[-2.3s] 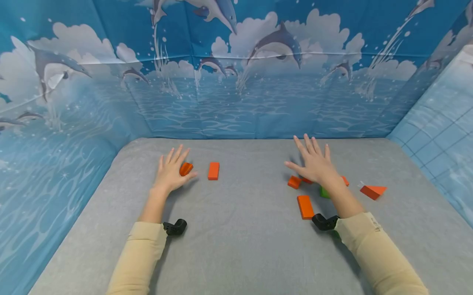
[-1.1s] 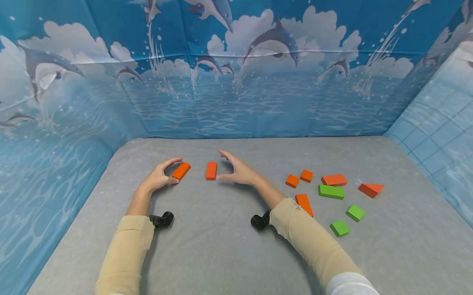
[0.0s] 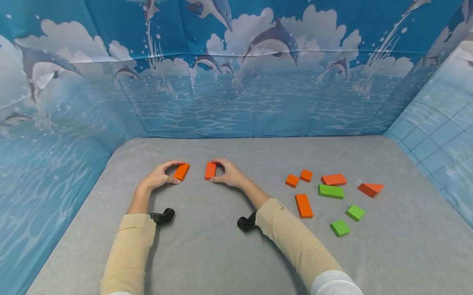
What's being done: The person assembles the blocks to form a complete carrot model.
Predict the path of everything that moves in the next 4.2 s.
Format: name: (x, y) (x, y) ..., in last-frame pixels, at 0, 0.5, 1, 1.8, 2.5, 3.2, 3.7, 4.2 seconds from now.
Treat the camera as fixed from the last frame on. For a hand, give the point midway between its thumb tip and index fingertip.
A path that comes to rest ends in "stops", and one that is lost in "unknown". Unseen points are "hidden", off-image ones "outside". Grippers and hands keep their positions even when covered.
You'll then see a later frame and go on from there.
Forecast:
orange rectangular block: (181, 171) (182, 171) (181, 171) (183, 172) (225, 178) (238, 182) stops
red-orange rectangular block: (211, 170) (221, 176) (242, 183) (248, 182) stops
left hand: (190, 172) (190, 172) (189, 172) (192, 172) (233, 180) (246, 183) (247, 181) (245, 178)
right hand: (218, 170) (228, 175) (249, 182) (256, 182) stops

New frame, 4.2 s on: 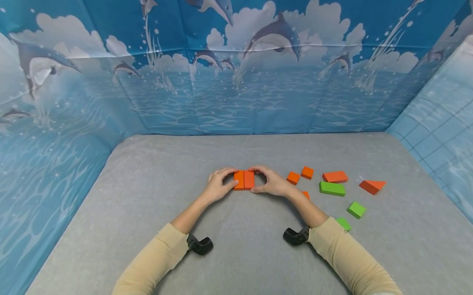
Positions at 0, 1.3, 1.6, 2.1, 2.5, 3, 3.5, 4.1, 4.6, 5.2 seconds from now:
orange rectangular block: (306, 195) (306, 195) (306, 195) (304, 202) (286, 186) (262, 178) (259, 178) (259, 179) (259, 175) (259, 175)
right hand: (256, 179) (298, 187) (311, 198) (311, 202) (293, 187) (269, 178) (266, 178) (266, 180) (279, 168) (300, 176)

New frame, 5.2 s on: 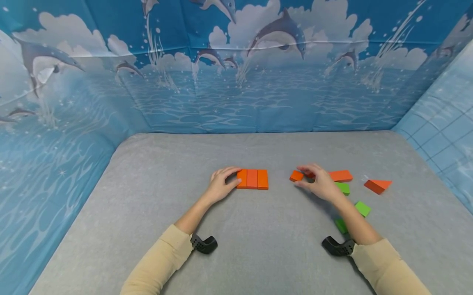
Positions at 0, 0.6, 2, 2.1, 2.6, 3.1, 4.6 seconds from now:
small orange square block: (296, 176) (296, 176) (248, 191) stops
small orange square block: (312, 171) (312, 171) (312, 171) (312, 171) (312, 171) (312, 171) (302, 171)
right hand: (304, 176) (303, 176) (254, 193) (254, 193) (254, 193) (287, 172) (308, 173)

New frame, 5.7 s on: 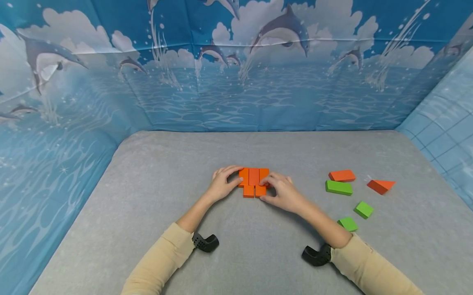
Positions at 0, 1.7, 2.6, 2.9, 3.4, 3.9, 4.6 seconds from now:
red-orange rectangular block: (342, 175) (342, 175) (342, 176) (341, 175) (309, 175) (265, 195) (254, 202)
right hand: (267, 192) (342, 170) (353, 177) (352, 174) (319, 177) (277, 196) (265, 204)

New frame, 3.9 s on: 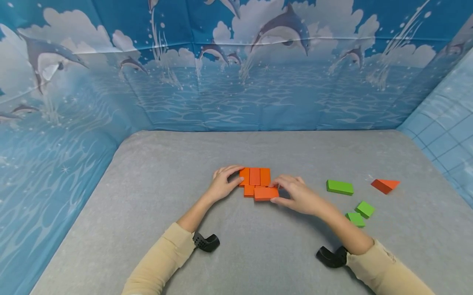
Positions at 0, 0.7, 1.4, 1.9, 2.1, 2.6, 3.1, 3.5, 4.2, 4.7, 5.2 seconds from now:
red-orange rectangular block: (266, 194) (255, 202) stops
orange triangular block: (386, 186) (386, 186) (386, 186) (386, 186) (386, 186) (386, 186) (386, 186) (386, 185) (323, 178) (270, 195) (255, 207)
right hand: (277, 195) (266, 204) (266, 204) (268, 200) (283, 188) (352, 172) (388, 186) (390, 186) (329, 183) (275, 199) (260, 211)

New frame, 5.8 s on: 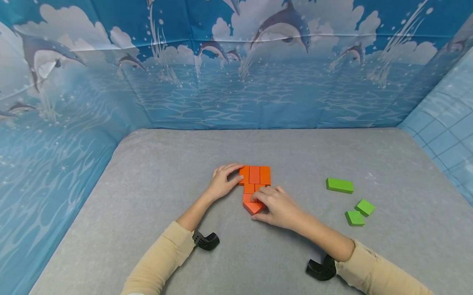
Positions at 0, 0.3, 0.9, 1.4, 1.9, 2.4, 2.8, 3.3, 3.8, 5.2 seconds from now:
long green rectangular block: (340, 185) (340, 185) (340, 185) (340, 185) (340, 185) (340, 185) (340, 185) (326, 173) (280, 157) (255, 162)
left hand: (251, 171) (251, 171) (253, 178) (254, 183) stops
right hand: (259, 211) (259, 211) (259, 211) (259, 212) (303, 175) (352, 182) (352, 187) (337, 175) (291, 159) (267, 161)

